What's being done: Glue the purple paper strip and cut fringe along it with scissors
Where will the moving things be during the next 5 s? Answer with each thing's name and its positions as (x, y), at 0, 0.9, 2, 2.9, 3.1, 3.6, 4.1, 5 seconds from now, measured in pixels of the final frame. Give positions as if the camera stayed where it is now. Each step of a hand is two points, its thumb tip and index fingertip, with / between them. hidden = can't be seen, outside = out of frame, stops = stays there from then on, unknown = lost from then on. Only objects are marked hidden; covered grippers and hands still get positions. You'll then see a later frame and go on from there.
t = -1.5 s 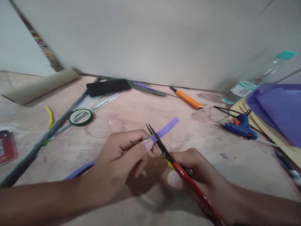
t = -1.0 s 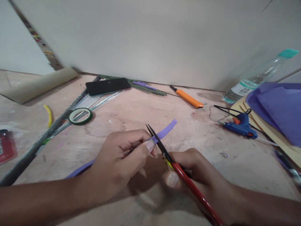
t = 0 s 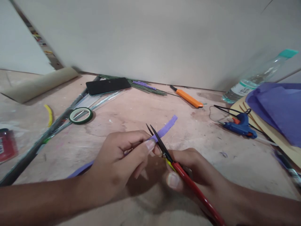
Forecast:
left hand: (153, 142)/(152, 164) (156, 145)/(155, 164) (153, 140)/(147, 165) (152, 141)/(151, 163) (152, 142)/(151, 164) (154, 142)/(150, 166) (150, 138)/(146, 165) (152, 142)/(145, 172)
right hand: (159, 176)/(150, 190) (157, 182)/(167, 195) (162, 176)/(170, 190) (153, 186)/(176, 187) (153, 184)/(178, 186) (154, 183)/(180, 189) (163, 180)/(159, 187) (153, 182)/(171, 191)

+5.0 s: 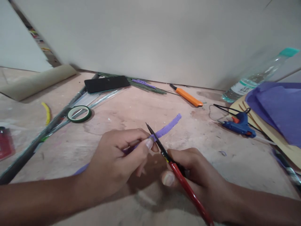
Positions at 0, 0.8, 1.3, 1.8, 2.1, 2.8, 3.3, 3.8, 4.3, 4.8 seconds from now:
left hand: (151, 141)/(144, 171) (149, 137)/(146, 166) (150, 141)/(148, 164) (153, 142)/(147, 167) (153, 142)/(149, 166) (151, 139)/(146, 166) (152, 141)/(145, 171) (151, 141)/(144, 172) (149, 141)/(146, 168) (148, 142)/(145, 167)
right hand: (152, 181)/(170, 190) (160, 173)/(167, 185) (156, 178)/(170, 187) (152, 182)/(169, 189) (151, 183)/(155, 188) (152, 180)/(165, 185) (152, 180)/(167, 186) (151, 184)/(170, 186) (154, 179)/(174, 181) (152, 179)/(170, 185)

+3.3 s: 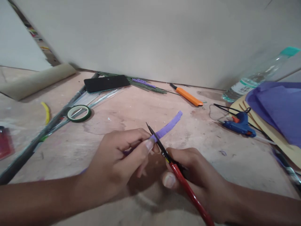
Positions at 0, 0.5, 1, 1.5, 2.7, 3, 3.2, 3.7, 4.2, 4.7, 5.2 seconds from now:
left hand: (152, 141)/(145, 170) (151, 141)/(144, 172) (149, 141)/(146, 168) (148, 142)/(145, 166) (150, 141)/(148, 164) (150, 143)/(152, 161) (149, 142)/(148, 165) stops
right hand: (152, 180)/(167, 185) (151, 183)/(170, 185) (154, 178)/(174, 180) (152, 178)/(170, 185) (159, 176)/(158, 183) (155, 177)/(169, 187) (152, 177)/(171, 186) (152, 182)/(167, 189) (153, 180)/(171, 190) (156, 179)/(161, 188) (155, 178)/(171, 188)

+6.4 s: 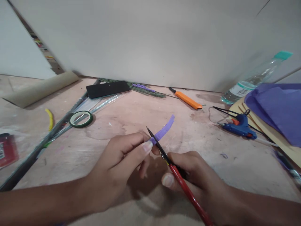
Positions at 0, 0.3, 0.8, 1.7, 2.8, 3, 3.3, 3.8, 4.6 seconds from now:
right hand: (152, 181)/(170, 190) (153, 181)/(168, 191) (154, 182)/(172, 192) (155, 184)/(168, 190) (155, 184)/(176, 191) (155, 184)/(167, 190) (154, 182)/(173, 192) (155, 182)/(164, 189) (153, 180)/(167, 186)

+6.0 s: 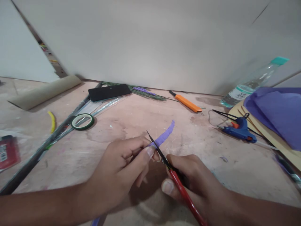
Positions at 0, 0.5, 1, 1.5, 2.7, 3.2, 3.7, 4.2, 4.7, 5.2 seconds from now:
left hand: (152, 147)/(147, 173) (152, 148)/(143, 176) (152, 148)/(142, 179) (152, 146)/(144, 176) (151, 149)/(150, 171) (151, 150)/(149, 172) (152, 151)/(151, 172) (151, 151)/(152, 169) stops
right hand: (153, 185)/(174, 193) (153, 185)/(168, 191) (152, 186)/(163, 192) (151, 186)/(167, 192) (155, 187)/(173, 192) (157, 186)/(169, 197) (157, 190)/(170, 198) (156, 190)/(173, 197) (155, 187)/(178, 196) (153, 190)/(167, 198)

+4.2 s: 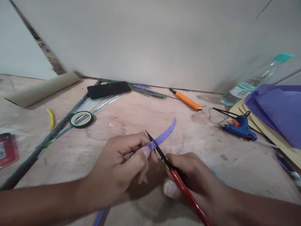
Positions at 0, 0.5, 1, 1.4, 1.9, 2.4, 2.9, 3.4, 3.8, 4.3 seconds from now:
purple paper strip: (151, 145) (152, 145) (151, 144) (151, 147) (151, 146) (152, 147) (152, 145) (148, 137) (153, 143) (152, 143)
left hand: (151, 149)/(151, 167) (152, 148)/(153, 165) (152, 147)/(152, 166) (152, 149)/(152, 167) (153, 149)/(153, 167) (153, 150)/(152, 169) (154, 149)/(151, 173) (147, 138)/(143, 166) (151, 145)/(145, 174) (150, 144)/(144, 175)
right hand: (156, 187)/(173, 195) (155, 184)/(178, 193) (153, 187)/(167, 196) (156, 186)/(174, 195) (153, 189)/(173, 194) (153, 189)/(171, 194) (153, 191)/(168, 193) (153, 185)/(167, 188) (153, 183)/(175, 189) (153, 182)/(168, 189)

